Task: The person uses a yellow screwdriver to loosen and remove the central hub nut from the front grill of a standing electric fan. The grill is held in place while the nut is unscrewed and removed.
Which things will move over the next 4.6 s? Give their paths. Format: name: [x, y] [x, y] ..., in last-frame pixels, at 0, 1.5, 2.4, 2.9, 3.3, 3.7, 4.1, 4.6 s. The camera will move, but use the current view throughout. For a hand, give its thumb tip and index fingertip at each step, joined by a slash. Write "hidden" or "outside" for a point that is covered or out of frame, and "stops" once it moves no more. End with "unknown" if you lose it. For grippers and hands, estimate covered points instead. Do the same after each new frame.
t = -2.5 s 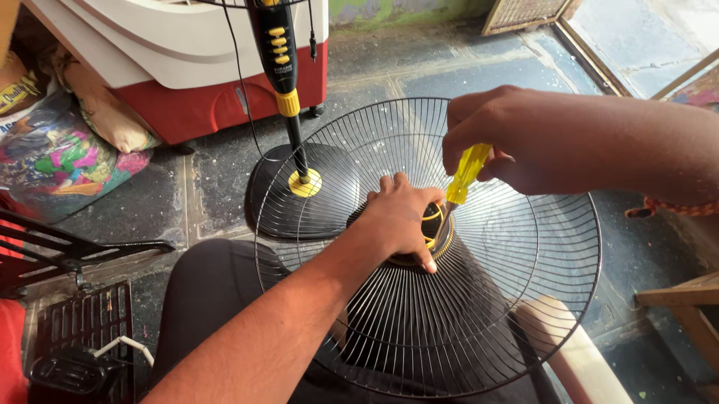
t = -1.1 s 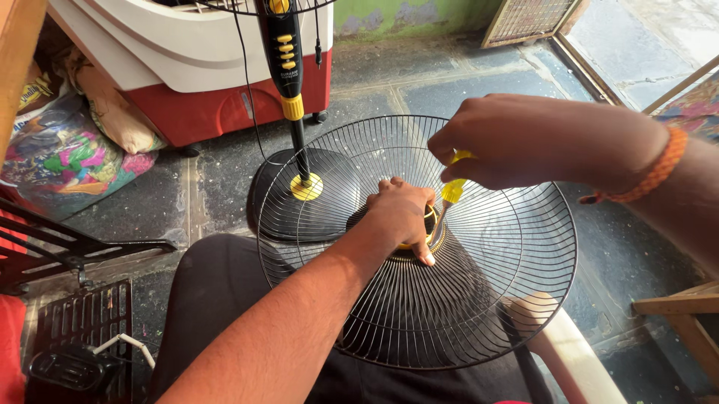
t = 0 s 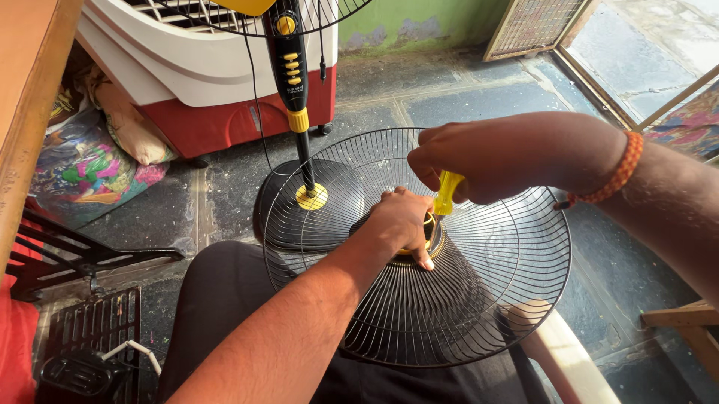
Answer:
yellow-handled screwdriver: [444, 202] [452, 195] [463, 203] [444, 204] [430, 213] [432, 202] [444, 208] [449, 212]
left hand: [429, 272]/[427, 210] [427, 272]/[428, 208] [426, 270]/[426, 209] [423, 270]/[425, 208] [427, 275]/[410, 226] [425, 271]/[407, 212] [424, 277]/[422, 210] [423, 276]/[426, 211]
right hand: [457, 201]/[431, 188] [459, 198]/[444, 173] [445, 189]/[492, 189] [448, 201]/[444, 185] [399, 142]/[437, 177] [440, 146]/[429, 165] [446, 172]/[450, 167] [447, 132]/[429, 163]

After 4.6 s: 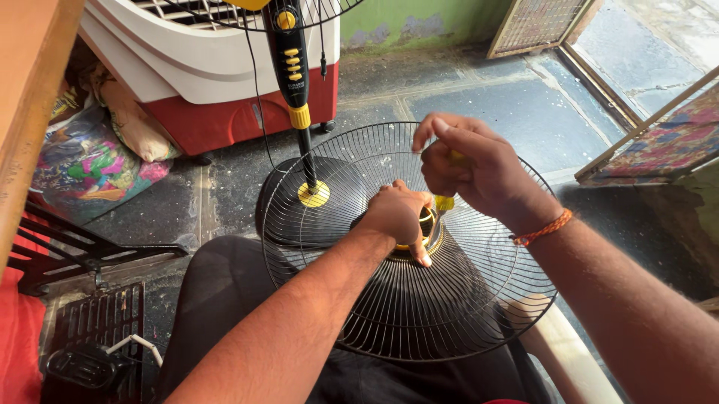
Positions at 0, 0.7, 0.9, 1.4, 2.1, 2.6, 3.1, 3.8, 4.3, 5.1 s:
yellow-handled screwdriver: [445, 202] [441, 203] [445, 199] [443, 194] [465, 193] [449, 196] [449, 193] [444, 197] [452, 191] [441, 193]
right hand: [443, 122]/[424, 154] [442, 158]/[445, 182] [445, 142]/[442, 161] [466, 133]/[441, 165] [488, 137]/[461, 171] [467, 131]/[438, 152] [446, 132]/[446, 181] [456, 116]/[454, 152] [461, 128]/[455, 127] [455, 137]/[446, 130]

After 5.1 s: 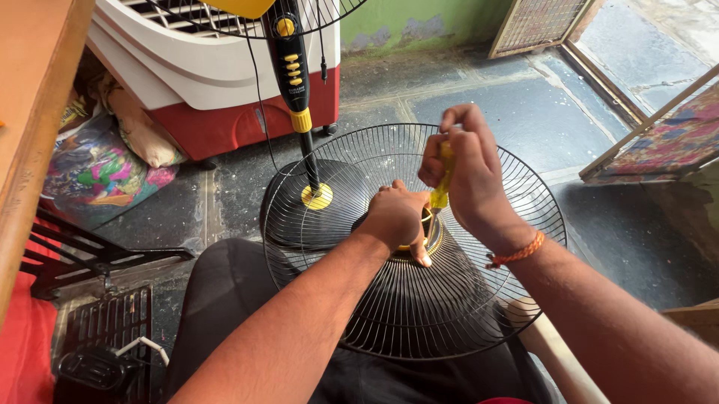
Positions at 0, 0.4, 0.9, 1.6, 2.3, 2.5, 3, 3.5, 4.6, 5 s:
yellow-handled screwdriver: [440, 195] [435, 196] [422, 198] [456, 202] [462, 199] [449, 191] [443, 195] [447, 198] [442, 198] [463, 200]
right hand: [454, 139]/[445, 133] [430, 144]/[418, 151] [421, 158]/[386, 192] [450, 161]/[436, 175] [478, 137]/[468, 134] [456, 127]/[436, 140] [438, 144]/[437, 160] [463, 139]/[449, 146] [451, 199]/[429, 172] [448, 180]/[475, 173]

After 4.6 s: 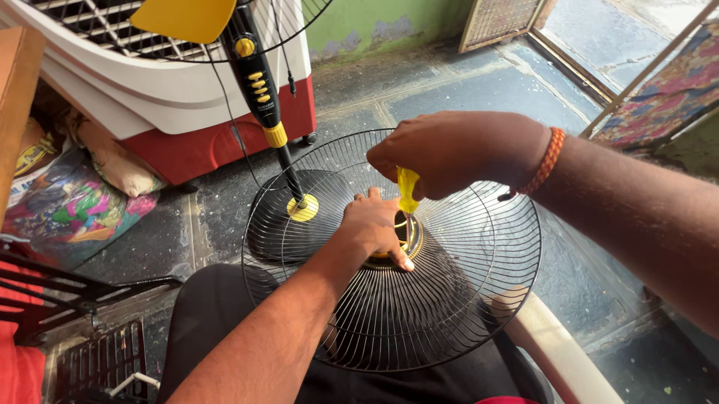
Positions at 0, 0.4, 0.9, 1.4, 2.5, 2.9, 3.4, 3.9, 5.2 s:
yellow-handled screwdriver: [408, 201] [431, 200] [435, 216] [432, 203] [406, 200] [401, 200] [413, 202] [405, 205] [410, 201]
right hand: [417, 201]/[393, 177] [414, 182]/[440, 172] [434, 211]/[447, 194] [393, 213]/[396, 185] [395, 149]/[388, 129] [389, 166]/[382, 164] [390, 163]/[385, 154] [410, 147]/[399, 185] [405, 147]/[396, 136]

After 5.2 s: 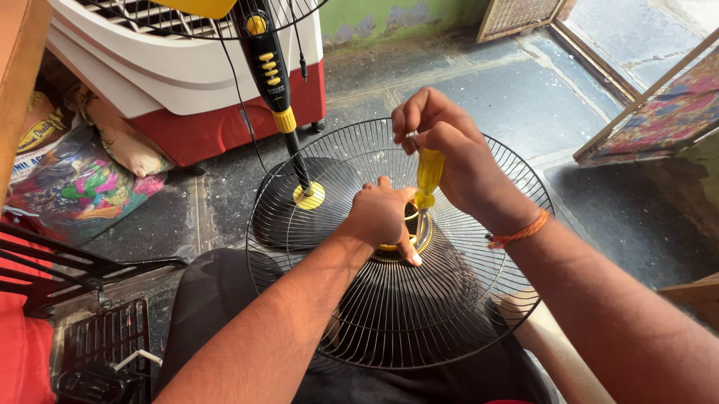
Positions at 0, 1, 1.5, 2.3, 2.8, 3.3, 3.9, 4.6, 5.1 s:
yellow-handled screwdriver: [425, 195] [427, 202] [428, 197] [421, 198] [430, 192] [430, 179] [498, 174] [538, 150] [519, 170]
black wire fan grill with yellow hub: [397, 231] [396, 230] [396, 232] [394, 233] [396, 233] [395, 232] [385, 230] [409, 237] [412, 240]
left hand: [414, 268]/[409, 195] [414, 267]/[411, 200] [415, 268]/[411, 200] [414, 270]/[407, 200] [414, 271]/[409, 203] [413, 266]/[409, 195] [387, 256]/[404, 202] [381, 257]/[440, 227] [395, 271]/[436, 200]
right hand: [422, 138]/[413, 126] [445, 137]/[433, 142] [423, 148]/[417, 149] [410, 135]/[394, 137] [438, 125]/[437, 138] [438, 161]/[443, 117] [521, 123]/[545, 93] [596, 98]/[621, 71] [552, 125]/[573, 109]

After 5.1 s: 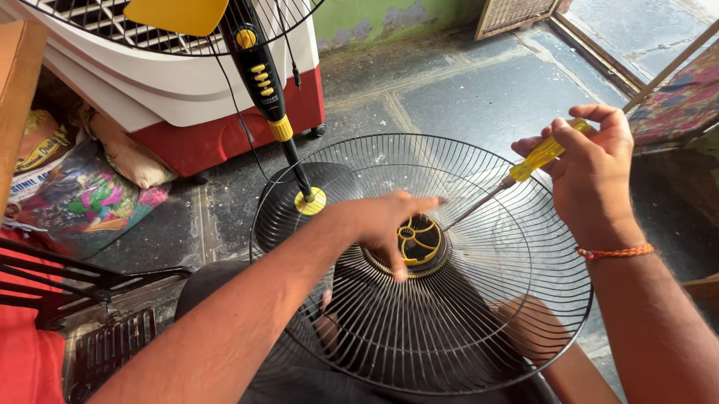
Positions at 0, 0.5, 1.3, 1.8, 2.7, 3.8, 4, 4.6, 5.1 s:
yellow-handled screwdriver: [520, 172] [511, 168] [449, 197] [437, 192] [434, 193] [419, 208] [417, 216] [430, 212] [423, 212]
black wire fan grill with yellow hub: [411, 246] [408, 241] [397, 241] stops
left hand: [394, 279]/[436, 204] [431, 264]/[401, 210] [394, 271]/[425, 220] [391, 266]/[417, 215] [395, 265]/[418, 212] [393, 270]/[413, 222] [395, 270]/[403, 218] [398, 275]/[421, 226] [396, 274]/[418, 224]
right hand: [554, 125]/[576, 107] [557, 124]/[579, 109] [450, 101]/[481, 146] [438, 97]/[464, 138] [439, 130]/[426, 114] [428, 145]/[408, 146] [423, 158]/[397, 163] [420, 165]/[446, 165] [434, 117]/[411, 160]

